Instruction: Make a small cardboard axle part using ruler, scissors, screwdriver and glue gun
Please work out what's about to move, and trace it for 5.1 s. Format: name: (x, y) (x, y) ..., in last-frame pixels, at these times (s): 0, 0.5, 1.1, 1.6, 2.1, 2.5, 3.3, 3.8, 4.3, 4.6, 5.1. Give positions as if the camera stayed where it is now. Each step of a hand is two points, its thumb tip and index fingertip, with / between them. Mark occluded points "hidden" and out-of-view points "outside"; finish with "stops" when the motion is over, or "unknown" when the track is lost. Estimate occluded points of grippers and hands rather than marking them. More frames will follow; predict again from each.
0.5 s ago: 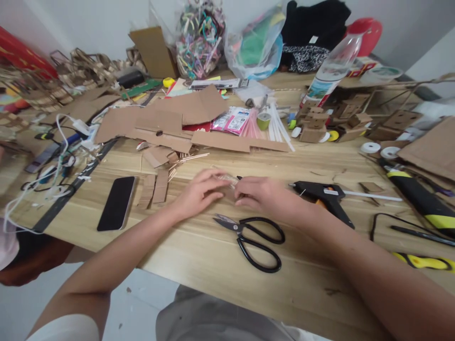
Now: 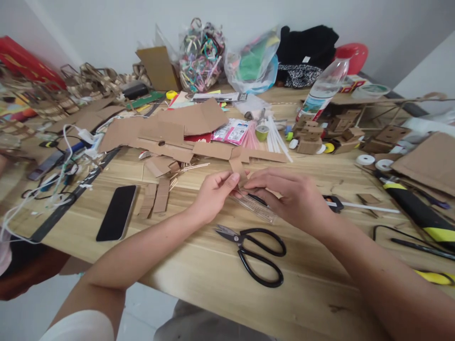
small brown cardboard strip: (238, 172) (245, 183) (247, 185) (249, 184) (245, 190) (238, 196) (246, 210) (238, 208) (237, 208) (237, 208) (234, 204)
left hand: (248, 174)/(247, 188) (246, 186)/(244, 209) (251, 192)/(244, 210) (251, 193)/(235, 212) (253, 192)/(236, 201) (244, 188)/(240, 200) (239, 205)/(239, 212) (235, 201)/(240, 208) (234, 204)/(241, 208) (233, 202)/(240, 208) (239, 212)/(235, 213)
right hand: (251, 186)/(240, 195) (234, 198)/(252, 188) (238, 188)/(245, 203) (235, 188)/(245, 201) (243, 184)/(245, 183) (242, 192)/(240, 195) (238, 206)/(242, 207) (233, 200)/(239, 206) (234, 199)/(239, 205) (237, 199)/(239, 205) (240, 198)/(242, 206)

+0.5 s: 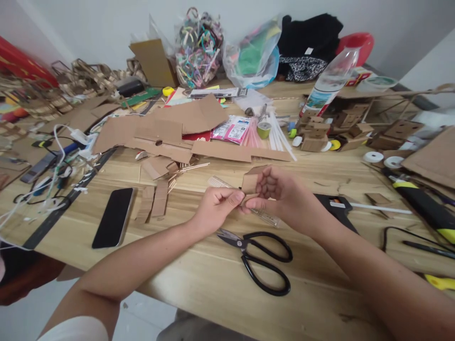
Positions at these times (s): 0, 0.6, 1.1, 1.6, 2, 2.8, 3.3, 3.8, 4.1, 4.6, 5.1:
small brown cardboard strip: (248, 187) (250, 188) (252, 186) (248, 193) (241, 200) (250, 217) (242, 214) (240, 214) (240, 214) (237, 210) (238, 206)
left hand: (251, 191)/(247, 213) (256, 196)/(247, 214) (255, 197)/(237, 216) (257, 197)/(239, 204) (248, 192)/(243, 204) (243, 211)/(243, 217) (238, 206)/(243, 214) (238, 210)/(244, 213) (236, 208)/(243, 213) (244, 221)/(238, 218) (253, 217)/(246, 202)
right hand: (237, 204)/(256, 191) (241, 191)/(248, 206) (238, 192)/(248, 204) (246, 187)/(248, 186) (246, 195)/(243, 199) (243, 214)/(246, 212) (236, 206)/(243, 212) (237, 204)/(242, 211) (240, 204)/(243, 211) (243, 203)/(246, 211) (237, 205)/(240, 211)

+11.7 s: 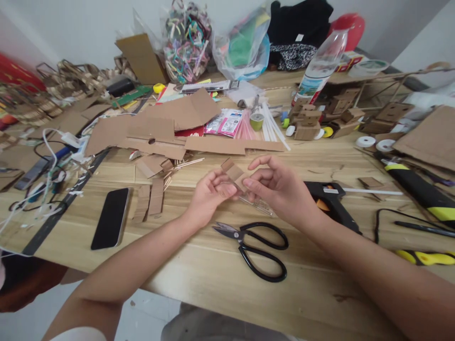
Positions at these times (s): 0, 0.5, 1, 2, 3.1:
small brown cardboard strip: (237, 178) (238, 177) (236, 182) (235, 186) (233, 188)
left hand: (240, 187)/(231, 176) (248, 189)/(228, 201) (241, 194)/(226, 208) (240, 195)/(232, 211) (241, 196)/(231, 208)
right hand: (236, 181)/(250, 173) (236, 192)/(248, 193) (231, 195)/(261, 209) (233, 201)/(255, 216) (235, 202)/(263, 209)

